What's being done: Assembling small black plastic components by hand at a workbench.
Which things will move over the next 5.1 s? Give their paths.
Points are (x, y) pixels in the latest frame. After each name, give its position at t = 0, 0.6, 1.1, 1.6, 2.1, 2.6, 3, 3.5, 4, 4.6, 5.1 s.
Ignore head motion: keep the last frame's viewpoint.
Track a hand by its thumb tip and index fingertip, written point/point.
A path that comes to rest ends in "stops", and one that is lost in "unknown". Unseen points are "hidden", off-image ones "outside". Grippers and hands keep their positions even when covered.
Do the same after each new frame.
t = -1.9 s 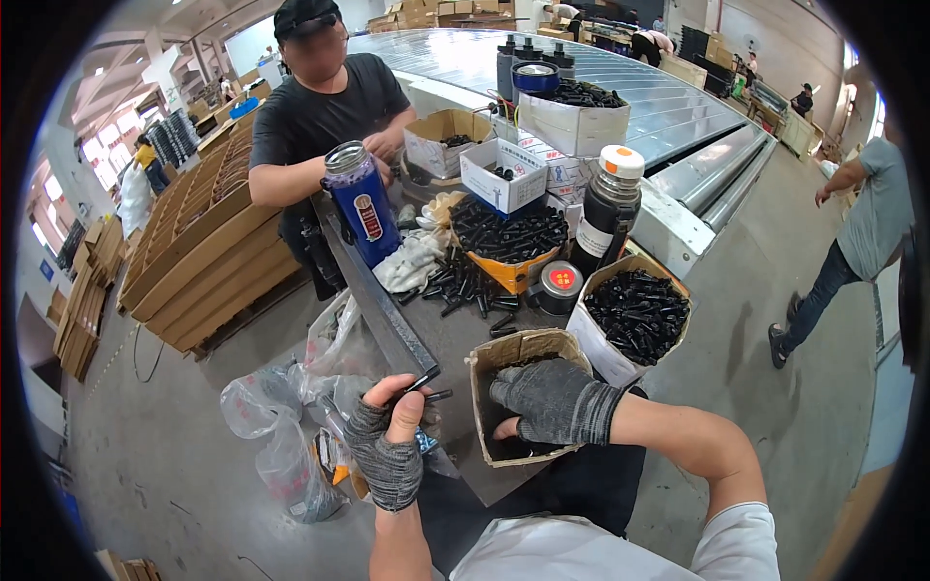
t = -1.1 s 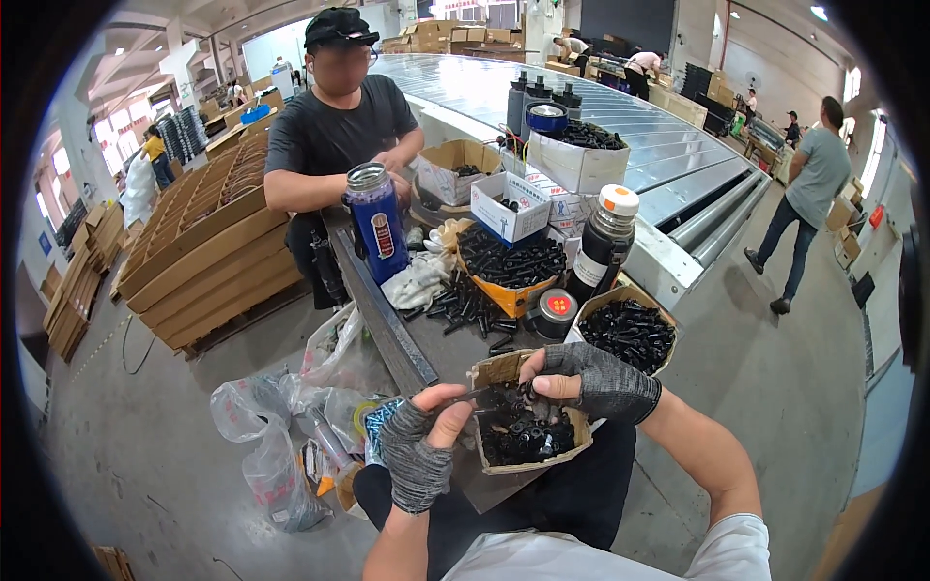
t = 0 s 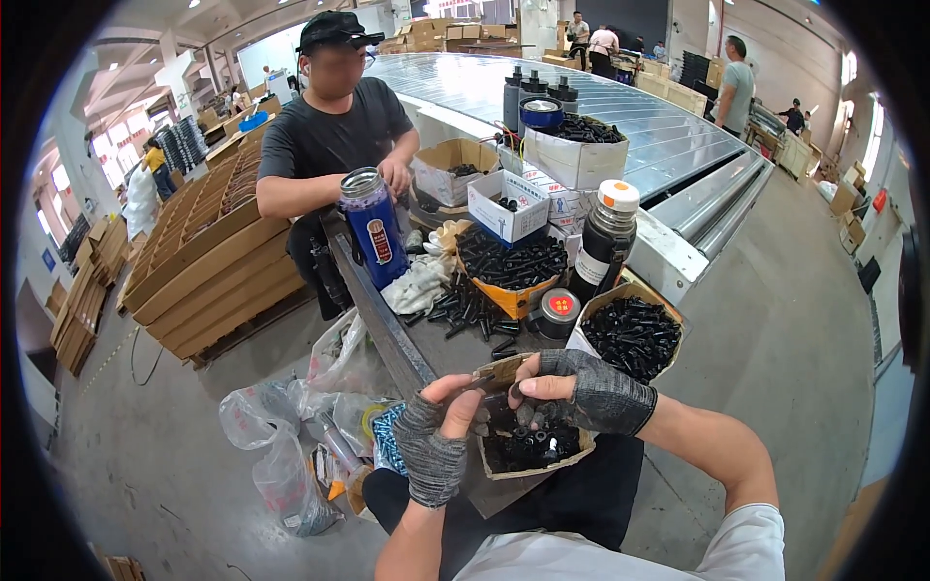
bunch of black bolts: (477, 386) (484, 393) (466, 395) (464, 394) (499, 402) (490, 395) (485, 390) (469, 379) (479, 382) (477, 393) (485, 385)
handful of black washers: (517, 391) (521, 380) (515, 376) (507, 372) (511, 385) (503, 387) (495, 384) hidden hidden hidden hidden
left hand: (475, 394)/(467, 378) (477, 402)/(471, 386) (460, 403)/(453, 388) (454, 405)/(445, 389) (486, 409)/(481, 395) (485, 403)/(479, 393) (483, 400)/(477, 387) (463, 390)/(457, 379) (470, 396)/(464, 383) (474, 400)/(466, 388) (482, 397)/(473, 383)
right hand: (530, 382)/(517, 388) (535, 368)/(518, 372) (524, 376)/(503, 370) (526, 369)/(495, 370) (519, 378)/(503, 382) (514, 385)/(494, 382) (505, 388)/(487, 378) (528, 363)/(496, 360) (531, 384)/(504, 364) (536, 396)/(522, 382) (524, 378)/(516, 350)

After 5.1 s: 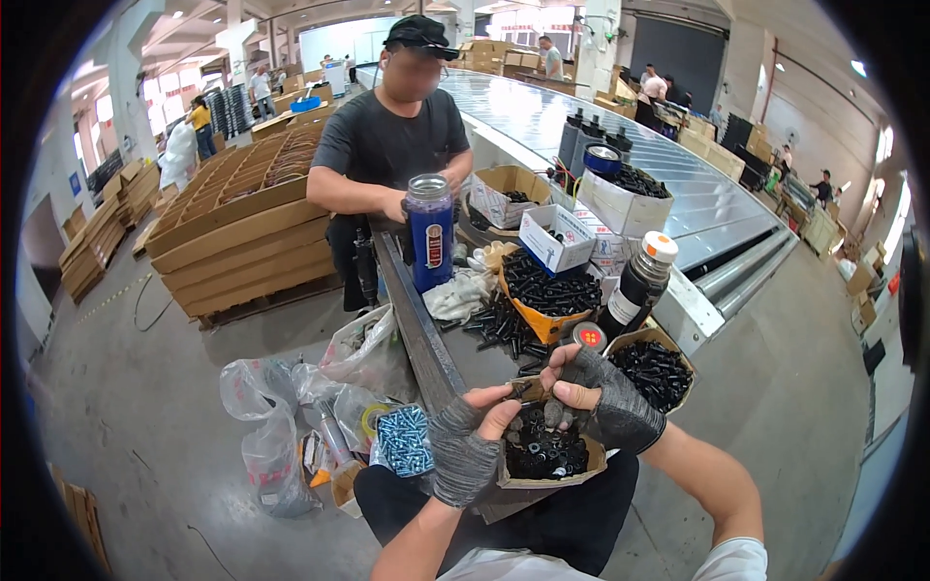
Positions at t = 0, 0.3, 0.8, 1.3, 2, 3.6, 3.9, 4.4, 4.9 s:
left hand: (513, 404)/(507, 391) (518, 403)/(510, 388) (509, 398)/(503, 387) (508, 413)/(496, 398) (530, 416)/(526, 391) (508, 365)/(513, 350) (533, 383)/(537, 357) (509, 379)/(519, 365) (517, 380)/(530, 372)
right hand: (556, 392)/(550, 368) (547, 386)/(538, 371) (539, 397)/(531, 386) (545, 396)/(539, 376) (559, 408)/(551, 391) (662, 375)/(650, 361) (628, 479)/(611, 465) (594, 502)/(584, 483) (588, 500)/(579, 480)

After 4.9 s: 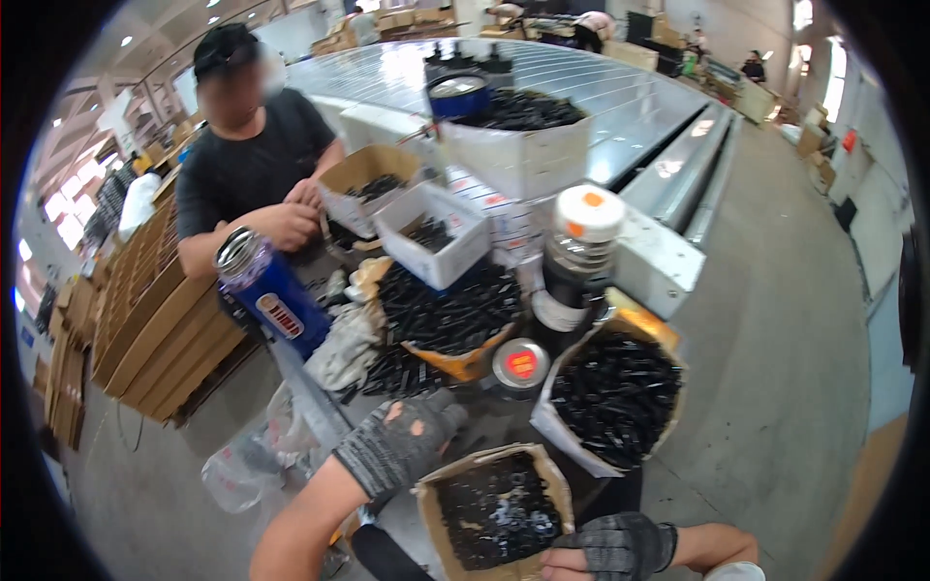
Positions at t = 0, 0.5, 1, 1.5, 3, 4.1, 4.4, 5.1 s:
bunch of black bolts: (413, 416) (395, 432) (478, 563) hidden outside (443, 516) (443, 512) (422, 491)
handful of black washers: hidden hidden hidden hidden hidden (471, 509) (465, 504) (449, 502)
left hand: (446, 438)/(459, 423) (402, 441)/(401, 425) (473, 566)/(478, 548) outside/(481, 538) outside/(384, 580) (432, 521)/(416, 506) (436, 518)/(419, 503) (417, 507)/(410, 487)
right hand: (568, 577)/(547, 569) outside/(519, 565) outside/(499, 572) outside/(482, 580) (476, 528)/(467, 499) (484, 515)/(462, 503) (476, 508)/(456, 495) (464, 507)/(453, 491)

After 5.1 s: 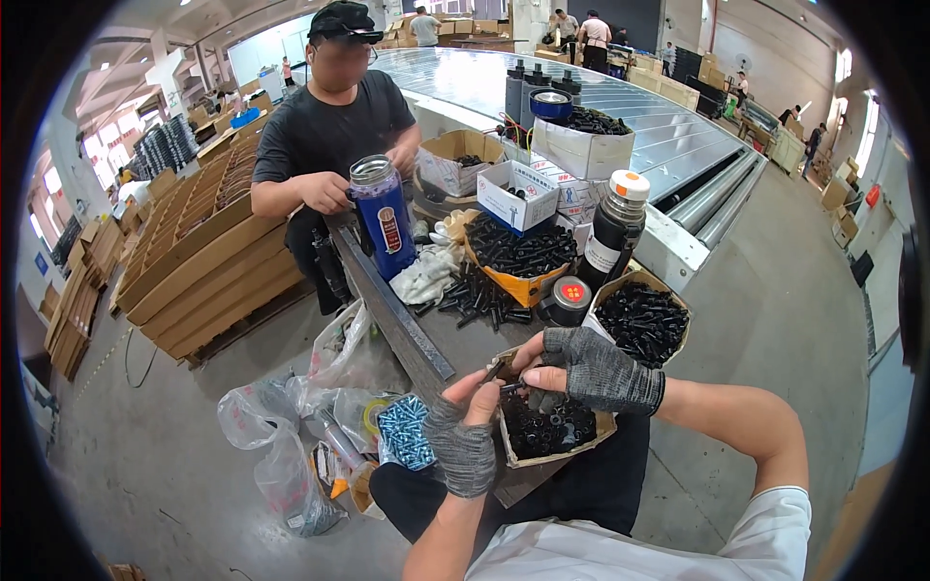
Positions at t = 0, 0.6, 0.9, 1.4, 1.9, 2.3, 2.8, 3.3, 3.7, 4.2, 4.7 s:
bunch of black bolts: (493, 373) (496, 384) (498, 377) (508, 375) (491, 392) (494, 390) (504, 389) (508, 383) (503, 376) (500, 368) (499, 368)
handful of black washers: hidden hidden hidden hidden hidden hidden (534, 360) (520, 366) (511, 364) (504, 356) (502, 359)
left hand: (489, 385)/(481, 373) (484, 384)/(489, 376) (487, 382)/(492, 373) (501, 383)/(502, 374) (474, 387)/(479, 379) (484, 389)/(487, 377) (495, 388)/(498, 381) stops
right hand: (533, 377)/(521, 371) (546, 372)/(532, 370) (530, 368)/(516, 367) (527, 357)/(521, 357) (540, 386)/(536, 379) (539, 392)/(533, 381) (544, 363)/(540, 354) (527, 364)/(524, 370) (521, 365)/(510, 350) (515, 352)/(503, 345) (509, 363)/(496, 348)

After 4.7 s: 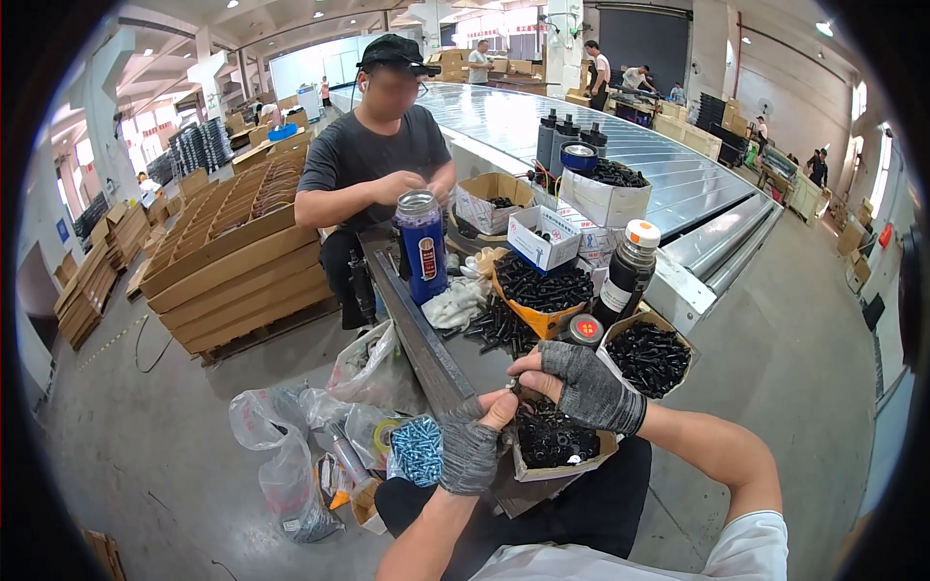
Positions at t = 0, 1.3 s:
bunch of black bolts: (516, 388) (496, 376)
left hand: (509, 400)/(515, 397) (492, 388)/(497, 380)

